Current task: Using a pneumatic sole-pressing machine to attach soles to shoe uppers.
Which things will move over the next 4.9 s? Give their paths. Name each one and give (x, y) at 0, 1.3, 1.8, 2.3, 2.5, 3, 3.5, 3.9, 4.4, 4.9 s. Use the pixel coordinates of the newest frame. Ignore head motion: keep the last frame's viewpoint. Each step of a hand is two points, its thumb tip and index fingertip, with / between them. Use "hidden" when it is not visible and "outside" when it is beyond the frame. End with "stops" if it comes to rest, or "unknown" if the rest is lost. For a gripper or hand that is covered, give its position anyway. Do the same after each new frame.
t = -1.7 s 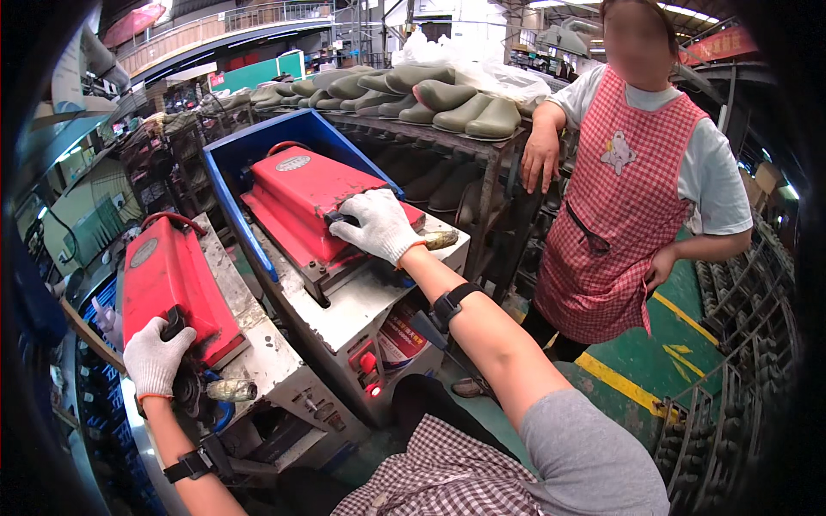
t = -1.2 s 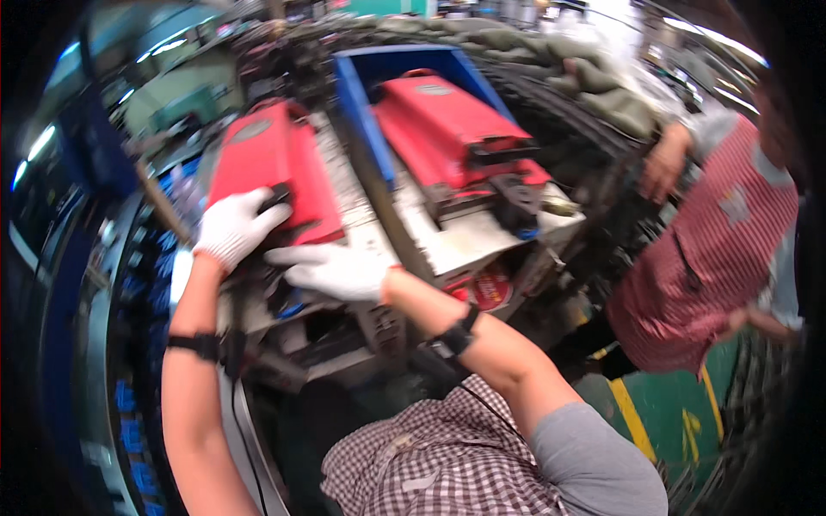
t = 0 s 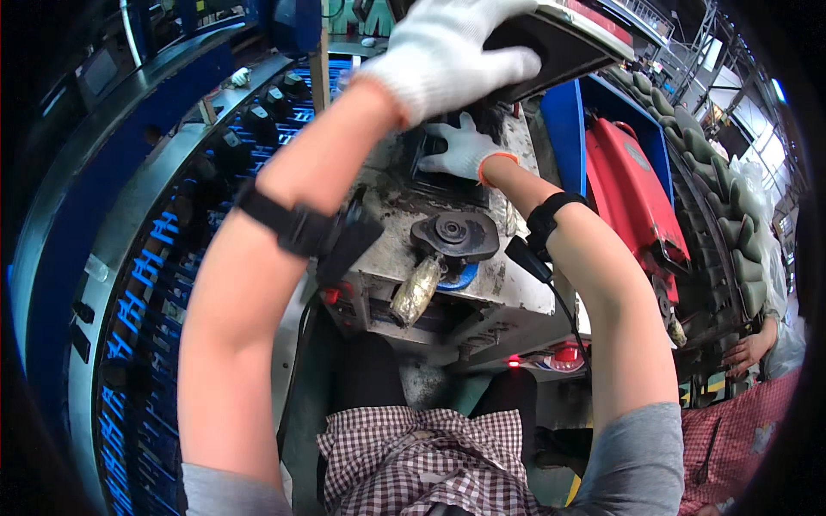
red press lid with black handle: (542, 39) (492, 38) (492, 38) (492, 38) (492, 38) (492, 38) (498, 35) (481, 60) (490, 136) (483, 139)
cam latch with tape-wrapped lever: (431, 267) (431, 267) (431, 267) (431, 267) (431, 267) (431, 267) (431, 267) (431, 267) (411, 256) (409, 249)
black shoe on last: (445, 152) (153, 255) hidden hidden hidden hidden hidden hidden hidden hidden
black shoe on last: hidden (124, 371) (138, 352) (156, 330) (233, 238) (465, 137) (450, 145) (473, 136) hidden hidden
left hand: (532, 56)/outside (166, 257)/(142, 249) (411, 50)/(373, 61) (138, 365)/(149, 343) (183, 282)/(225, 230) (429, 88)/(411, 49) outside (537, 31)/(512, 16) (493, 143)/(467, 134) (481, 172)/(459, 163)
right hand: (430, 163)/(441, 127) (513, 277)/(511, 257) (482, 279)/(484, 263) (483, 283)/(483, 260) (384, 278)/(375, 202) (468, 106)/(463, 108) (427, 133)/(458, 123) (484, 269)/(478, 243) (377, 287)/(340, 265) (352, 272)/(332, 277)

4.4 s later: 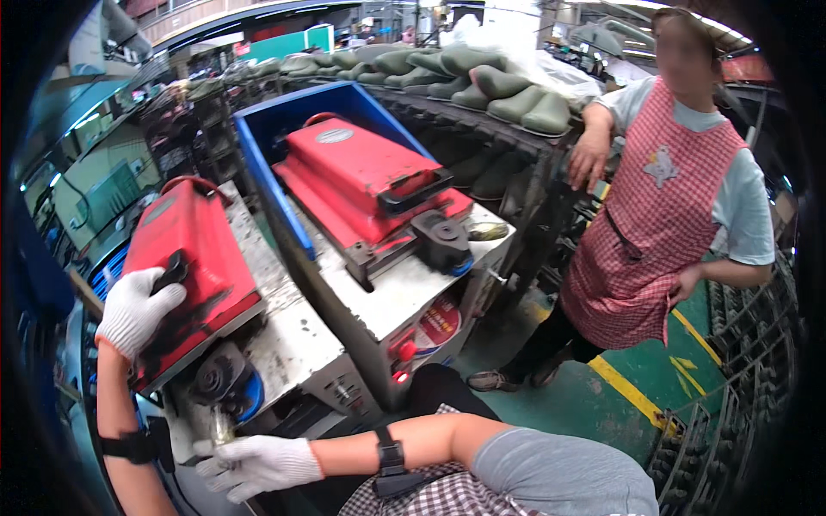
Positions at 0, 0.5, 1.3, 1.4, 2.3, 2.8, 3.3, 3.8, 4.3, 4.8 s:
red press lid with black handle: (361, 174) (361, 174) (361, 174) (361, 174) (365, 163) (367, 82) (334, 98) stops
cam latch with tape-wrapped lever: (219, 410) (215, 406) (239, 379) stops
cam latch with tape-wrapped lever: (470, 232) (470, 232) (470, 232) (478, 234) (452, 256) stops
black shoe on last: hidden hidden hidden hidden hidden (357, 192) (443, 212) (207, 438) outside outside
left hand: (176, 295)/(166, 299) (196, 315)/(186, 318) (203, 326)/(190, 328) (206, 323)/(193, 324) (388, 244)/(390, 198) (363, 76)/(360, 26) (401, 185)/(345, 124) (235, 514)/(221, 454) outside unknown
right hand: (218, 451)/(196, 453) (203, 452)/(202, 463) (381, 281)/(367, 278) (446, 239)/(440, 224) (455, 275)/(448, 252) (364, 212)/(379, 168) (439, 193)/(411, 185) (307, 493)/(246, 416) (344, 306)/(332, 295) (354, 304)/(341, 293)

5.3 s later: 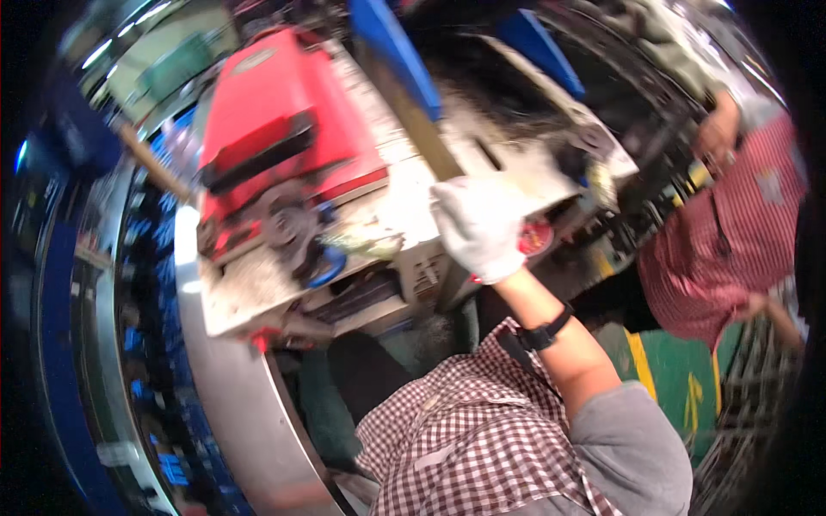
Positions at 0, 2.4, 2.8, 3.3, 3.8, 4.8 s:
red press lid with black handle: outside outside outside outside (489, 64) (486, 54)
cam latch with tape-wrapped lever: (594, 165) (594, 165) (594, 165) (594, 165) (593, 159) (635, 162)
black shoe on last: hidden (535, 67) (507, 73) (516, 64) hidden hidden
left hand: (155, 386)/(143, 371) outside outside outside (573, 68)/(555, 59) (568, 129)/(570, 90)
right hand: (444, 205)/(442, 190) (554, 64)/(533, 46) (488, 84)/(491, 57) (518, 96)/(519, 72) (556, 222)/(555, 198) (573, 96)/(574, 85)

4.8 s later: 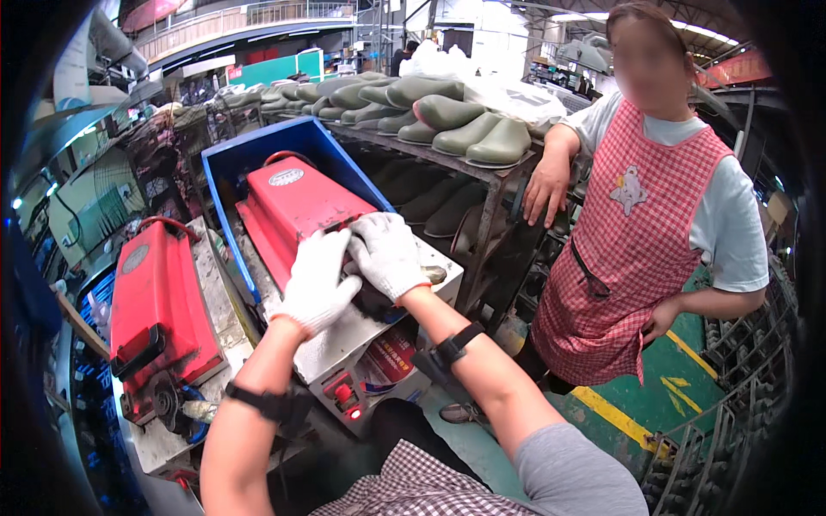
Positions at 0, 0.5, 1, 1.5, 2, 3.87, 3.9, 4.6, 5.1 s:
left hand: (353, 278)/(350, 239) (149, 368)/(140, 343) (168, 347)/(159, 346) (166, 344)/(156, 343) (167, 344)/(157, 341) (170, 342)/(161, 335) (171, 342)/(162, 335) (182, 345)/(167, 340) (176, 347)/(167, 347)
right hand: (358, 241)/(361, 227) (350, 253)/(339, 238) (351, 253)/(343, 240) (349, 252)/(342, 240) (349, 250)/(343, 239) (350, 249)/(346, 238) (350, 249)/(346, 237) (191, 403)/(180, 391) (186, 419)/(177, 422)

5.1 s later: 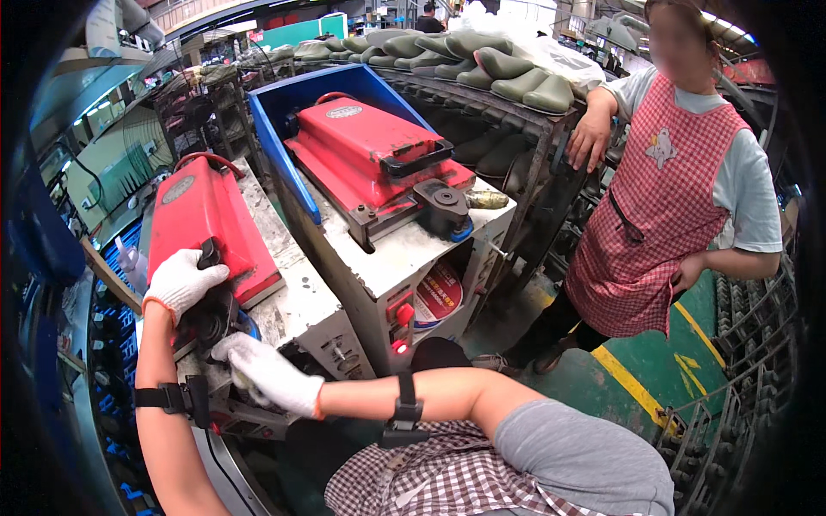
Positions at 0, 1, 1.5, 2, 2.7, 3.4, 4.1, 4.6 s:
red press lid with black handle: (206, 232) (161, 195) (161, 140) (140, 179) stops
cam latch with tape-wrapped lever: (230, 346) (208, 375) stops
black shoe on last: hidden (167, 279) (202, 269) (126, 377) (144, 506) outside hidden hidden
black shoe on last: hidden hidden hidden hidden hidden hidden (124, 447) (189, 263)
left hand: (224, 272)/(210, 277) (137, 173)/(128, 155) (136, 231)/(101, 192) (111, 393)/(125, 375) (150, 507)/outside outside (142, 504)/(136, 462) (92, 281)/(58, 246)
right hand: (231, 350)/(218, 356) (238, 282)/(223, 274) (197, 273)/(181, 236) (147, 382)/(115, 318) (222, 257)/(216, 212) (253, 283)/(240, 261) (163, 396)/(147, 357) (177, 242)/(195, 227)

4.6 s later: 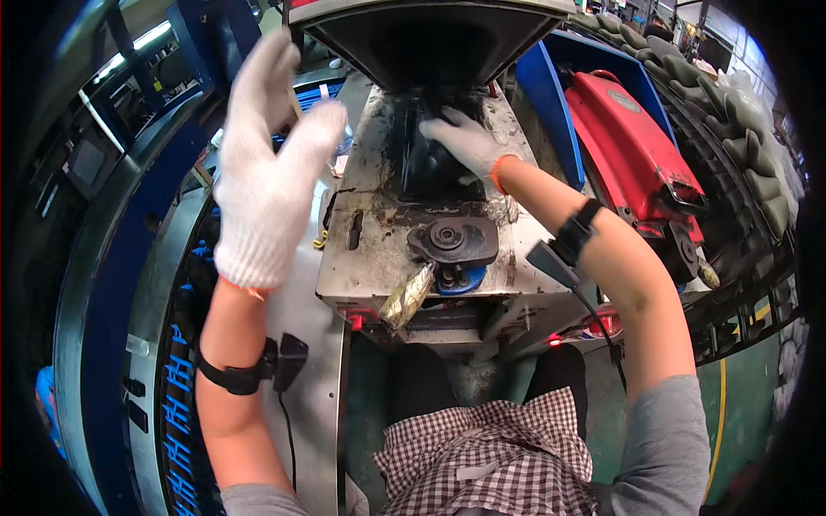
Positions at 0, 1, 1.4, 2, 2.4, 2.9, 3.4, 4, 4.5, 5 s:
red press lid with black handle: (432, 36) (439, 93) (447, 137) (451, 135) (433, 117) stops
red press lid with black handle: (630, 144) (630, 144) (630, 144) (630, 144) (630, 144) (646, 152) (694, 104) (575, 77) stops
cam latch with tape-wrapped lever: (426, 271) (426, 271) (419, 271) (471, 250) stops
cam latch with tape-wrapped lever: (698, 263) (698, 263) (698, 263) (698, 263) (686, 262) (674, 273) (667, 279) (667, 279) hidden hidden
black shoe on last: hidden hidden hidden hidden hidden hidden (626, 162) (657, 191) (330, 335) (173, 364)
black shoe on last: (432, 152) (455, 170) hidden hidden hidden hidden hidden hidden hidden hidden
left hand: (343, 109)/(283, 45) (487, 48)/(441, 65) (488, 188)/(455, 194) (481, 165)/(455, 179) (517, 142)/(513, 136) (642, 232)/(648, 202) (685, 87)/(684, 49) (670, 122)/(626, 58) (320, 387)/(339, 340) (182, 362)/(183, 362)
right hand: (427, 123)/(441, 119) (440, 329)/(424, 326) (406, 296)/(366, 295) (587, 281)/(561, 258) (694, 253)/(693, 244) (671, 300)/(675, 274) (632, 182)/(643, 151) (692, 170)/(660, 185) (499, 338)/(471, 281) (618, 211)/(601, 183)

